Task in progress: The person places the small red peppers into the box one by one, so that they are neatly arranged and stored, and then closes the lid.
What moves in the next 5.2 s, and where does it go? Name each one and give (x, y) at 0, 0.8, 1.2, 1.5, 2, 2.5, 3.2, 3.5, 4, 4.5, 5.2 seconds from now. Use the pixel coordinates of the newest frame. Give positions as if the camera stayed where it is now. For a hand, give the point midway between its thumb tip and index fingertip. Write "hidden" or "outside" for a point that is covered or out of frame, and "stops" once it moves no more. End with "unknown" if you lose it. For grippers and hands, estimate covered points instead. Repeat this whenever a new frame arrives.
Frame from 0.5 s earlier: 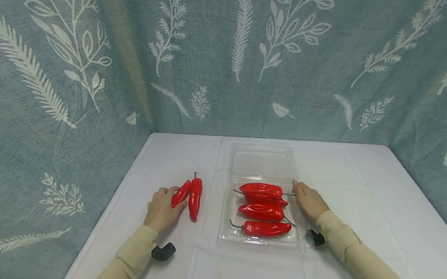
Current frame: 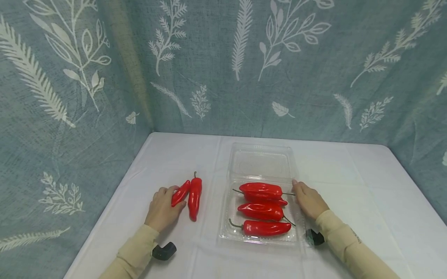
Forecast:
red pepper with a curved stem: (177, 198) (179, 189) (195, 183) (212, 179) (242, 183) (262, 198) (269, 205) (269, 205) (273, 206) (274, 205) (270, 204)
left hand: (174, 195) (176, 187) (192, 180) (209, 176) (237, 184) (255, 196) (260, 205) (259, 206) (263, 207) (263, 207) (258, 202)

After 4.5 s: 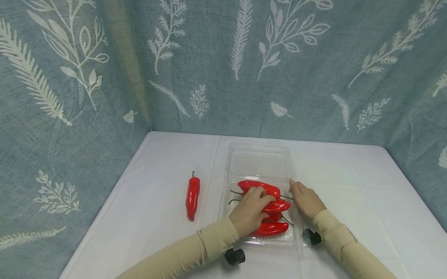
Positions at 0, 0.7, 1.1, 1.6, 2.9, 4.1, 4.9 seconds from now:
red pepper with a short stem: (193, 197) (193, 197) (193, 197) (193, 197) (196, 192) (205, 184) (256, 203)
left hand: (261, 207) (256, 202) (238, 187) (197, 179) (192, 185) (201, 178) (249, 200)

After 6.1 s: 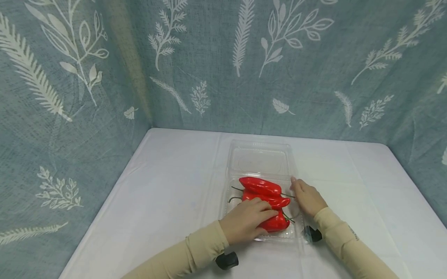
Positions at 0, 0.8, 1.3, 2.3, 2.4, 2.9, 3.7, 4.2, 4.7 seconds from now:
clear plastic box's hinged lid: (260, 158) (260, 158) (260, 158) (260, 157) (260, 156) (266, 144) (268, 191) (265, 203) (264, 202)
left hand: (262, 221) (262, 221) (241, 182) (221, 158) (221, 157) (219, 147) (214, 190) (217, 203) (215, 214)
right hand: (280, 182) (280, 182) (280, 181) (282, 168) (282, 166) (290, 154) (300, 196) (296, 209) (296, 223)

